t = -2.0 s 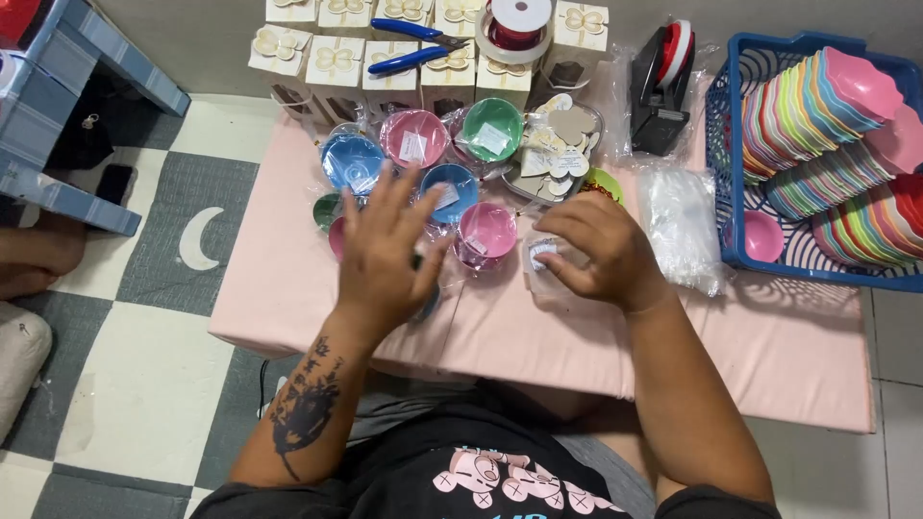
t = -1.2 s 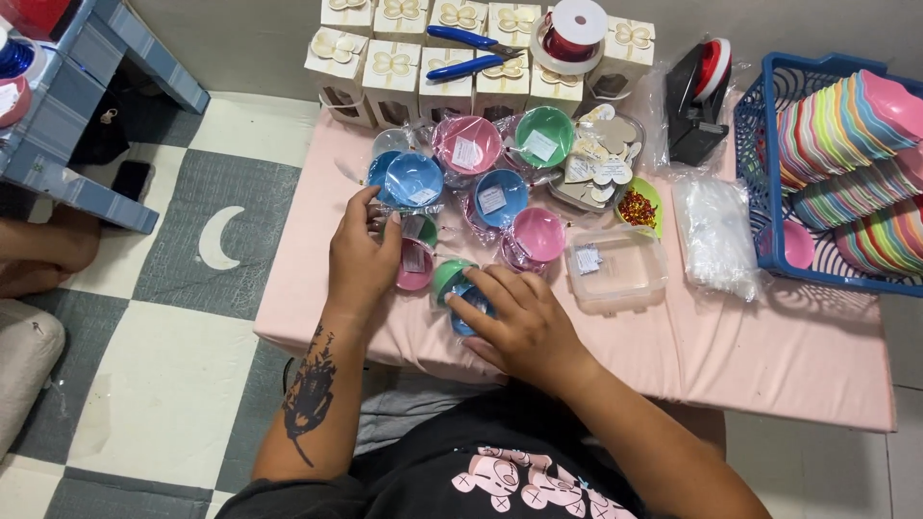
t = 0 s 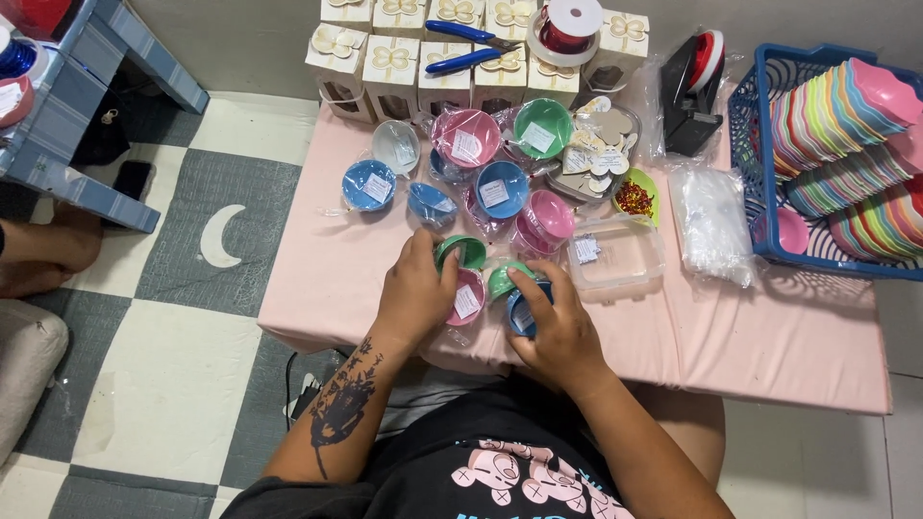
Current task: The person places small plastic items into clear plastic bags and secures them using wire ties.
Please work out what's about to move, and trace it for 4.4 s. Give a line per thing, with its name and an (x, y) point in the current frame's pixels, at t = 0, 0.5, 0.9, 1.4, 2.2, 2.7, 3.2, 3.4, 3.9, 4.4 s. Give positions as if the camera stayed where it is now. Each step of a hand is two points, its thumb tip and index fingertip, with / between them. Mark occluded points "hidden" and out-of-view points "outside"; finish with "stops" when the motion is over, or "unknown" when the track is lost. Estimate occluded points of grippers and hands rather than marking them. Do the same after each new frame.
blue bowl in clear wrap: (528, 310) (514, 304) (538, 308) (518, 312) (502, 327) (553, 319) (545, 312) stops
green bowl in clear wrap: (508, 278) (506, 276) (521, 292) (499, 298) (486, 312) (533, 301) (526, 297) (524, 299) (533, 291) (533, 293)
pink bowl in clear wrap: (463, 297) (463, 297) (463, 297) (483, 302) (498, 296) (508, 292) (507, 291) (507, 294) (516, 286) (520, 291)
green bowl in clear wrap: (461, 254) (466, 262) (455, 253) (493, 251) (492, 253) (488, 269) (493, 284) (492, 286) (502, 277) (508, 282)
left hand: (452, 255)/(439, 247) (460, 259)/(447, 254) (453, 253)/(434, 242) (492, 254)/(480, 236) (494, 248)/(486, 227) (491, 286)/(501, 230) (521, 312)/(513, 257) (519, 307)/(522, 261) (543, 294)/(535, 251) (543, 321)/(533, 253)
right hand: (518, 319)/(509, 269) (489, 308)/(489, 260) (522, 316)/(526, 256) (512, 333)/(498, 267) (493, 345)/(478, 282) (513, 332)/(543, 279) (512, 332)/(532, 271) (516, 344)/(536, 270) (509, 345)/(542, 269) (514, 312)/(536, 268)

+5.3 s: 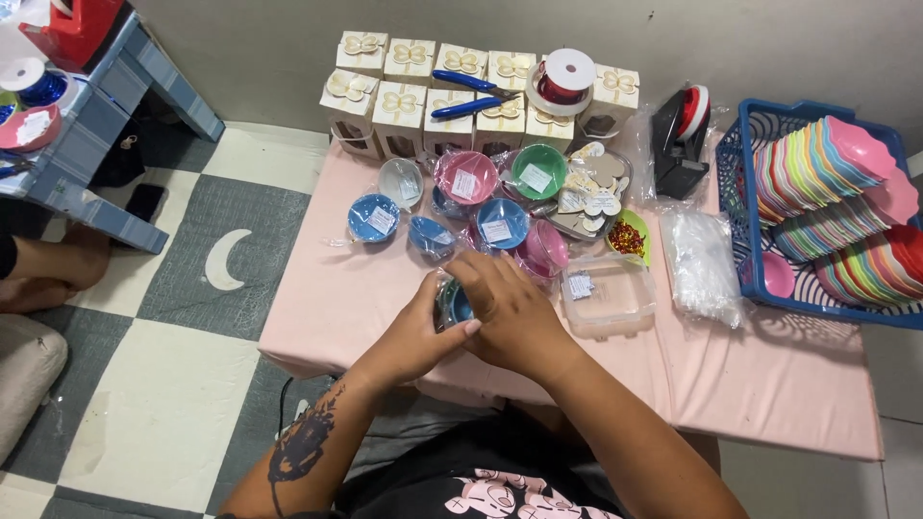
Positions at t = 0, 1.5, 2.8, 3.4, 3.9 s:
blue bowl in clear wrap: (461, 303) (363, 167) (374, 154) (378, 155) (385, 157)
green bowl in clear wrap: (440, 303) hidden (370, 207) stops
left hand: (489, 322)/(461, 258) (379, 179)/(368, 184) (353, 170)/(342, 145) (346, 156)/(343, 140) (337, 155)/(344, 139)
right hand: (456, 325)/(449, 268) (433, 326)/(422, 291) (442, 307)/(439, 307) stops

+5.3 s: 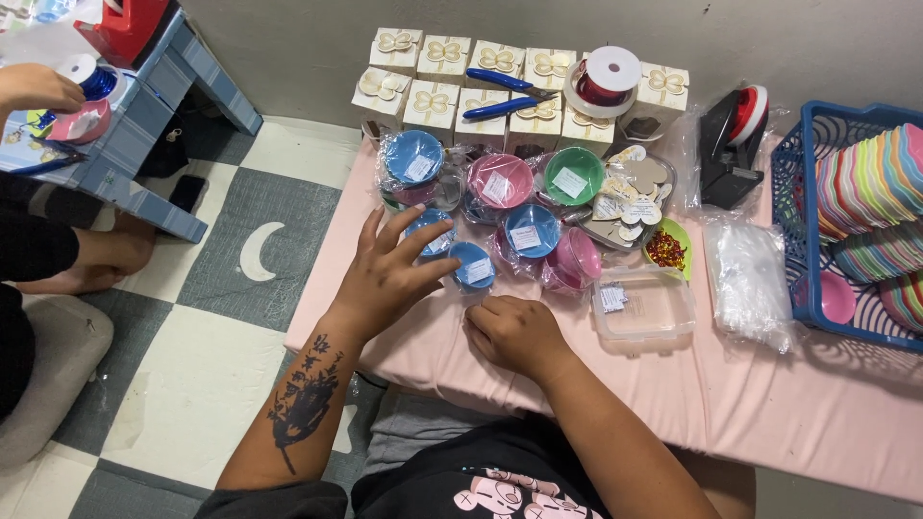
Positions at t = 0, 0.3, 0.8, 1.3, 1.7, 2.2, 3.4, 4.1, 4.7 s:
blue bowl in clear wrap: (472, 265) (474, 265) (446, 236) (443, 218) (439, 217) (451, 223) stops
left hand: (437, 282)/(449, 265) (455, 280)/(448, 277) (438, 260)/(435, 261) (436, 238)/(440, 243) (460, 254)/(447, 243) (623, 334)/(617, 327) (727, 317)/(716, 314) (747, 311)/(741, 309) (757, 309)/(743, 306)
right hand: (472, 321)/(480, 322) (471, 320)/(482, 325) (472, 324)/(475, 323) (472, 325)/(475, 323) (477, 323)/(479, 323) (743, 297)/(734, 295) (793, 344)/(782, 337) (800, 344)/(796, 339) (794, 341)/(770, 328)

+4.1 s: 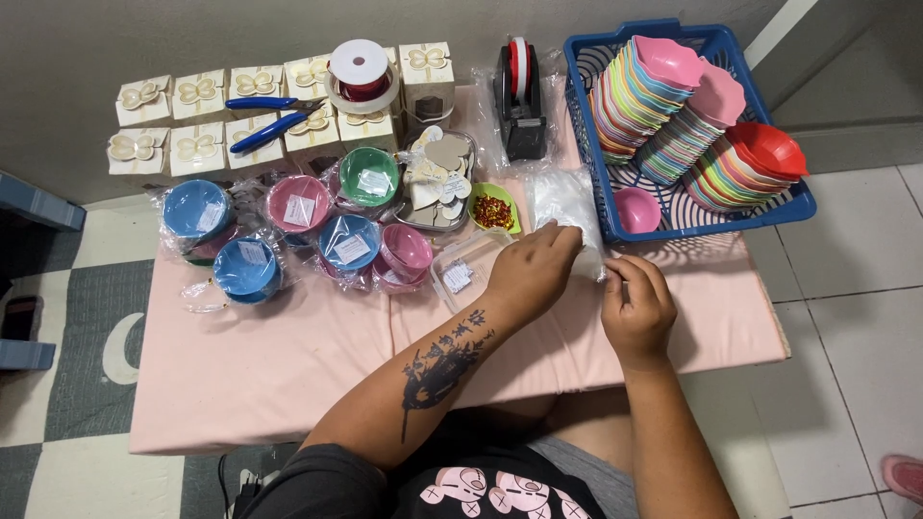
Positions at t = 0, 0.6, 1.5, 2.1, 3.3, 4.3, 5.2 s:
left hand: (573, 248)/(568, 248) (573, 244)/(564, 245) (582, 284)/(585, 243) (571, 244)/(566, 242) (592, 259)/(595, 260) (583, 270)/(597, 271) (571, 270)/(578, 270)
right hand: (615, 263)/(610, 260) (608, 262)/(586, 258) (608, 267)/(595, 264) (599, 270)/(601, 278) (611, 269)/(608, 266) (616, 271)/(614, 271) (620, 271)/(598, 267)

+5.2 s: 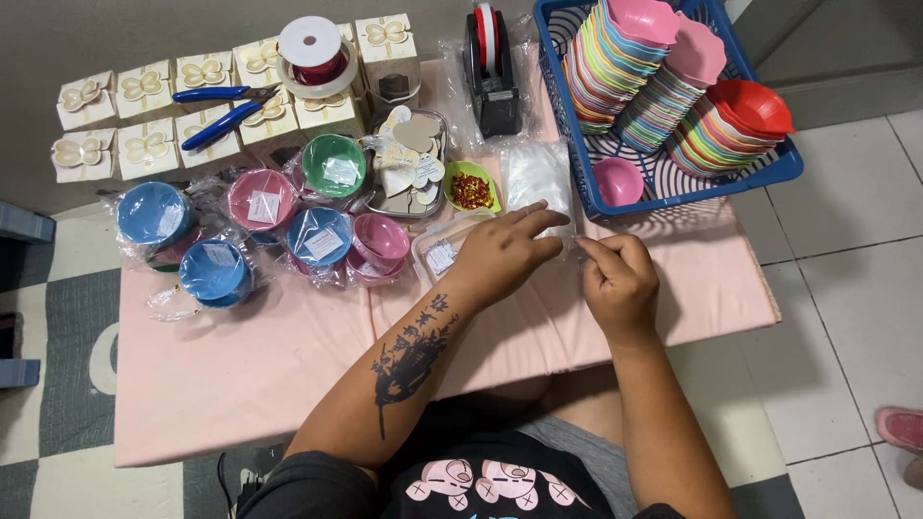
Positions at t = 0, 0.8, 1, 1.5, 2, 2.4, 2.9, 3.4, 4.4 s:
clear plastic bag: hidden hidden hidden hidden hidden hidden hidden (548, 204) (557, 221)
right hand: (603, 246)/(579, 243) (575, 251)/(573, 245) (577, 248)/(573, 244) (579, 248)/(574, 244) (579, 248)/(575, 244) (581, 245)/(577, 246) (587, 251)/(586, 251) (588, 254)/(587, 254) (576, 255)/(593, 247)

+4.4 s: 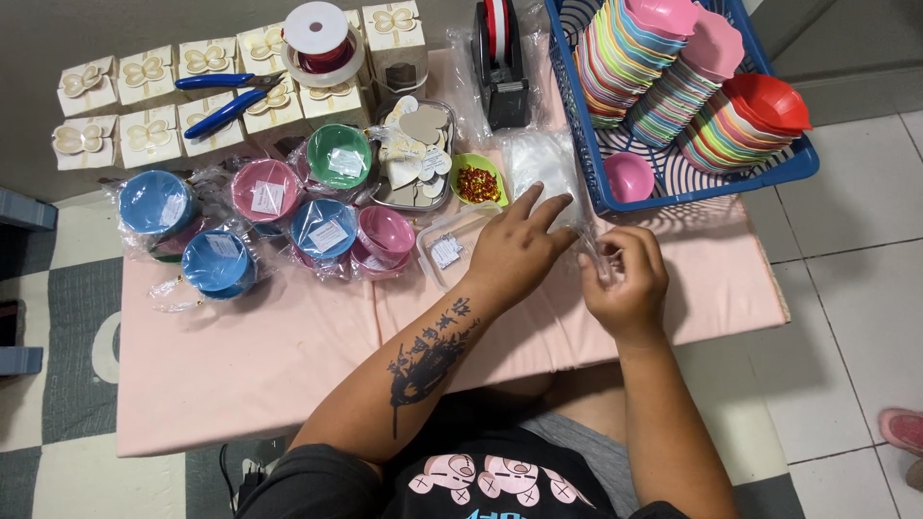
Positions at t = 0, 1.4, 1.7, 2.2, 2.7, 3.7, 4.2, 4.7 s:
clear plastic bag: (565, 216) (599, 237) (594, 240) (563, 236) (496, 232) (495, 231) (485, 222) (485, 221)
left hand: (549, 246)/(570, 235) (566, 224)/(565, 219) (564, 224)/(567, 218) (541, 247)/(519, 174) (477, 204)/(476, 152) (474, 206)/(482, 156) (475, 208)/(475, 156) (473, 208)/(470, 155)
right hand: (584, 251)/(602, 243) (624, 238)/(637, 241) (614, 248)/(625, 230) (595, 234)/(587, 227) (501, 278)/(503, 259) (526, 291)/(510, 260) (643, 164)/(635, 152) (658, 146)/(656, 153)

